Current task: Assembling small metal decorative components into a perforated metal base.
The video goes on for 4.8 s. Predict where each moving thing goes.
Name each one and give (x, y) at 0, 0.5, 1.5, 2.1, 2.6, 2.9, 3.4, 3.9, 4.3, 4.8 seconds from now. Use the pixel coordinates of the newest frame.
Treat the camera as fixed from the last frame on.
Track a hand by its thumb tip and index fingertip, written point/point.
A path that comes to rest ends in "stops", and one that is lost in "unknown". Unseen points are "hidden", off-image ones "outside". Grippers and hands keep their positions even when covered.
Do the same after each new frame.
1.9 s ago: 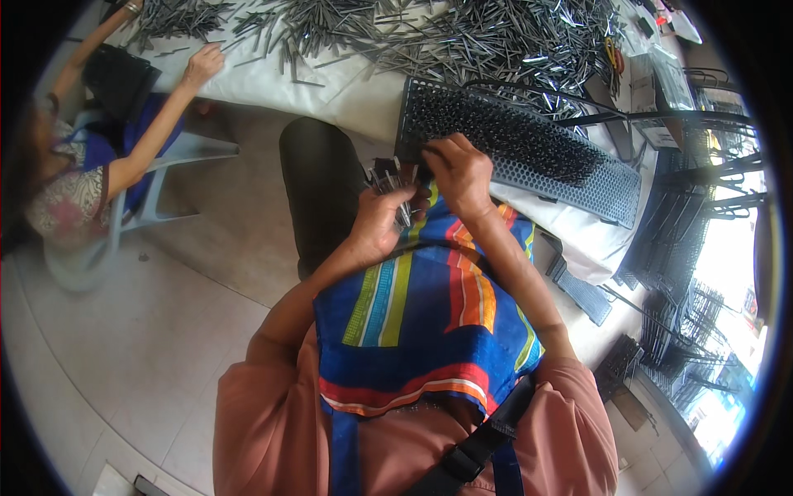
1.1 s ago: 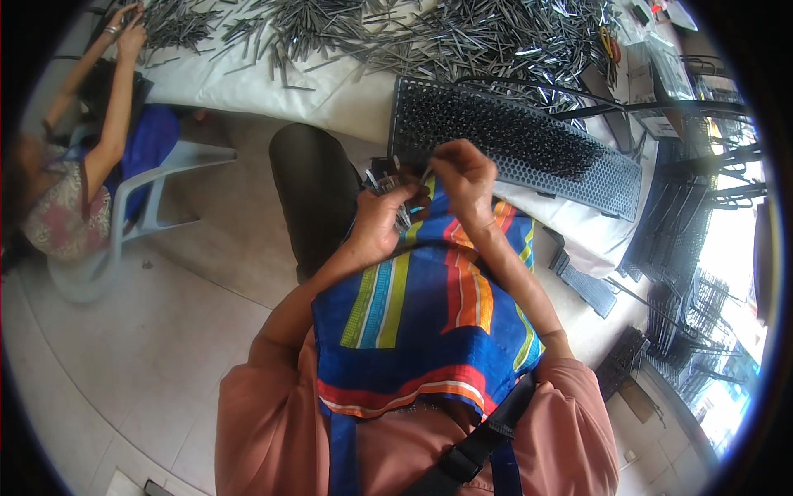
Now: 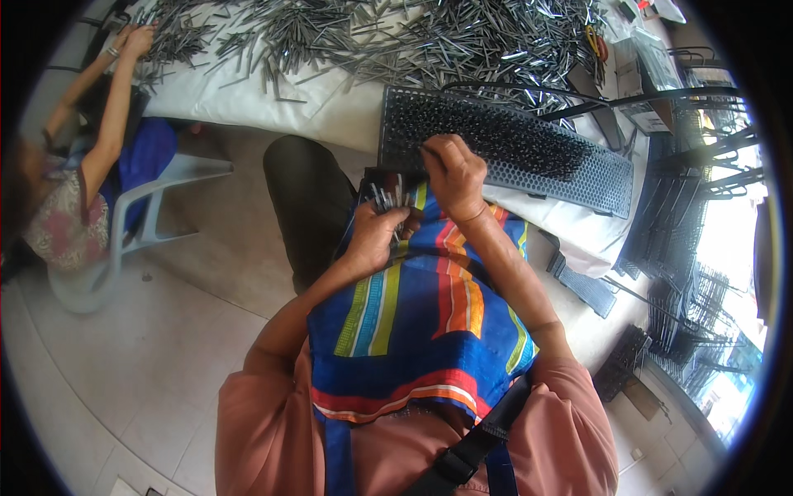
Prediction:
bundle of thin metal strips: (390, 200) (385, 195) (385, 185) (385, 185) (390, 191) (387, 178) (391, 192) (389, 184) (392, 192) (395, 188)
left hand: (406, 208)/(410, 202) (406, 197)/(410, 189) (406, 187)/(411, 181) (405, 185)/(411, 180) (413, 191)/(416, 182) (411, 197)/(412, 180) (411, 198)/(412, 185) (404, 192)/(408, 185) (409, 197)/(410, 191) (414, 187)/(417, 178)
right hand: (428, 150)/(430, 146) (423, 159)/(415, 151) (422, 156)/(418, 142) (423, 161)/(416, 138) (442, 154)/(445, 153) (430, 145)/(431, 142) (442, 156)/(445, 154) (433, 152)/(435, 151) (426, 160)/(428, 157) (446, 158)/(451, 154)

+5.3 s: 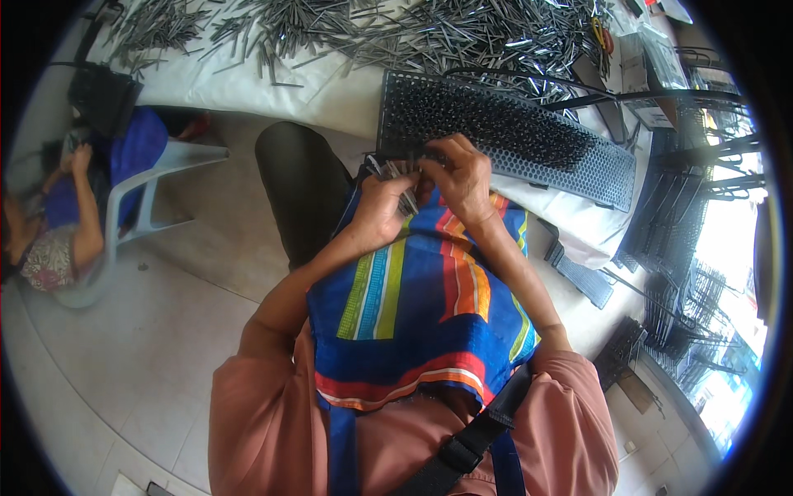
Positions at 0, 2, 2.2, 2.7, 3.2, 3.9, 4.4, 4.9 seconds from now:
bundle of thin metal strips: (392, 175) (409, 184) (408, 181) (408, 177) (418, 199) (381, 177) stops
left hand: (416, 174)/(419, 168) (430, 190)/(434, 180) (428, 184)/(431, 174) (433, 180)/(439, 169) (428, 214)/(434, 207) (395, 184)/(400, 174) (387, 182)/(392, 173) (396, 181)/(400, 171)
right hand: (430, 160)/(432, 152) (467, 140)/(469, 134) (465, 146)/(467, 140) (459, 164)/(461, 158) (468, 150)/(470, 145) (421, 143)/(424, 139) (400, 141)/(398, 135) (399, 163)/(401, 154)

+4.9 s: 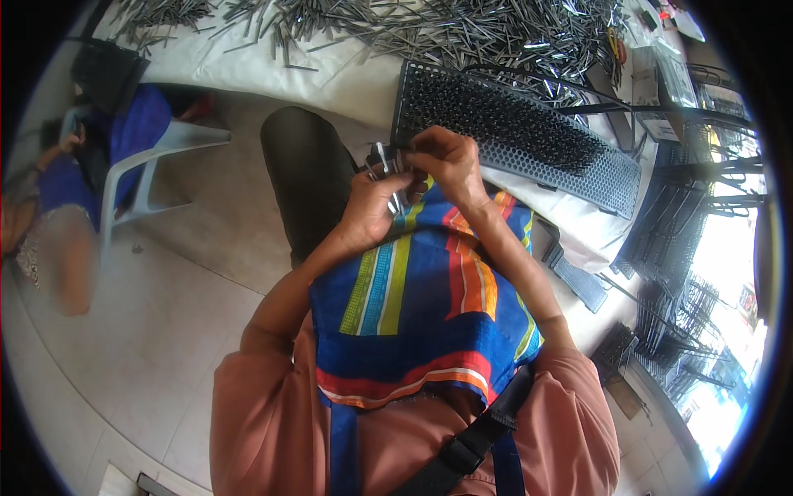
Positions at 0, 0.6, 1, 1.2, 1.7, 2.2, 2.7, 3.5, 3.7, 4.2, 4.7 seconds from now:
bundle of thin metal strips: (388, 166) (389, 166) (392, 166) (390, 167) (393, 169) (399, 172) (399, 170) (402, 171) (406, 171) (429, 190) (381, 157)
left hand: (409, 173)/(413, 163) (403, 175)/(407, 161) (408, 172)/(410, 160) (404, 172)/(409, 161) (410, 168)/(415, 161) (412, 174)/(418, 168) (413, 173)/(420, 162) (417, 172)/(423, 163) (425, 175)/(430, 165) (430, 205)/(439, 198) (393, 164)/(398, 158)
right hand: (413, 155)/(415, 146) (419, 139)/(420, 131) (434, 140)/(436, 134) (441, 131)/(445, 128) (420, 160)/(426, 148) (449, 130)/(455, 128) (436, 143)/(442, 136) (437, 143)/(441, 133) (433, 161)/(436, 152) (453, 128)/(458, 123) (447, 165)/(451, 153)

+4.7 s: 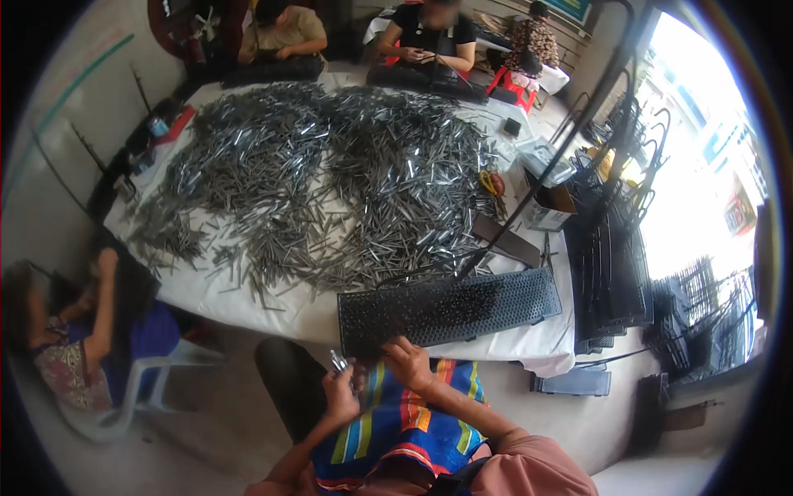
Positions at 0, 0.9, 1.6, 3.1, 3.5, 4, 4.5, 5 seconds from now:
black perforated metal rack: (451, 311) (441, 306) (434, 309) stops
bundle of thin metal strips: (341, 365) (322, 354) (362, 355) (391, 343) stops
left hand: (350, 368)/(353, 363) (316, 338)/(323, 336) (367, 346)/(369, 344) (397, 345)/(402, 338) (397, 345)/(401, 339) (397, 337)/(399, 332) (399, 338)/(401, 333) (400, 343)/(402, 340)
right hand: (385, 357)/(384, 348) (446, 329)/(436, 339) (431, 346)/(427, 350) (407, 303)/(408, 301) (403, 308)/(404, 306) (412, 317)/(413, 315) (408, 321)/(409, 315) (421, 306)/(424, 303)

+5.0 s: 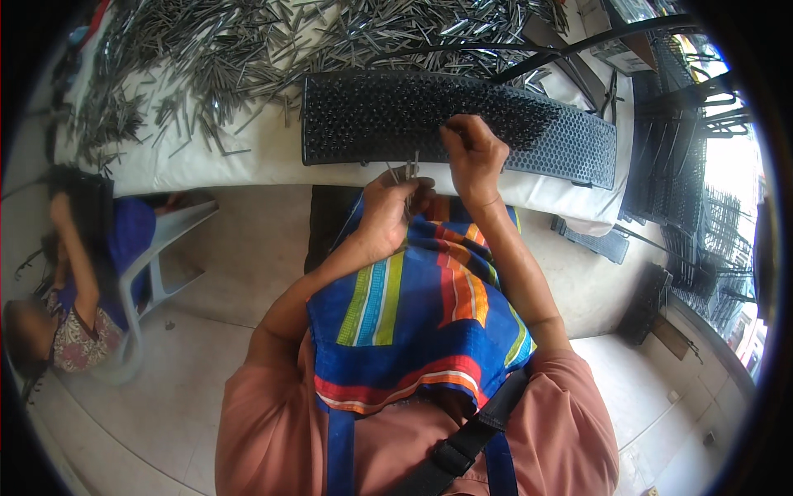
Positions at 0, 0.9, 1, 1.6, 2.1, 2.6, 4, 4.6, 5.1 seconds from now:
bundle of thin metal strips: (406, 179) (415, 180) (415, 180) (418, 177) (423, 178) (429, 183) (434, 181) (441, 181) (443, 184)
left hand: (415, 180)/(418, 174) (422, 179)/(424, 173) (422, 179)/(425, 173) (424, 178)/(427, 170) (431, 177)/(435, 167) (435, 179)/(441, 172) (443, 179)/(450, 175) (447, 178)/(457, 175) (452, 179)/(464, 176)
right hand: (449, 130)/(454, 127) (438, 144)/(436, 134) (438, 142)/(438, 133) (452, 133)/(453, 128) (447, 159)/(450, 150) (451, 151)/(456, 141) (482, 136)/(487, 134) (468, 139)/(470, 132) (483, 144)/(488, 140)

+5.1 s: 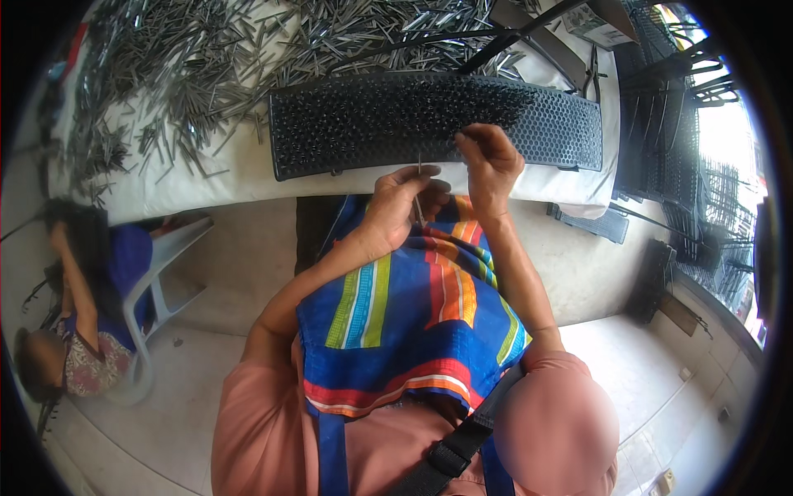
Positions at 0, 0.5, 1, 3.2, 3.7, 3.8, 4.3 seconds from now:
bundle of thin metal strips: (419, 185) (426, 221) (414, 195) (364, 198) (370, 200) hidden hidden
left hand: (427, 178)/(439, 175) (428, 230)/(442, 228) (420, 196)/(432, 197) (371, 190)/(389, 191) (380, 192)/(395, 191) (387, 192)/(401, 191) (398, 193)/(409, 192)
right hand: (455, 140)/(460, 135) (447, 134)/(454, 128) (428, 181)/(428, 169) (392, 156)/(393, 153) (380, 154)/(380, 147) (384, 166)/(384, 156) (397, 138)/(398, 135)

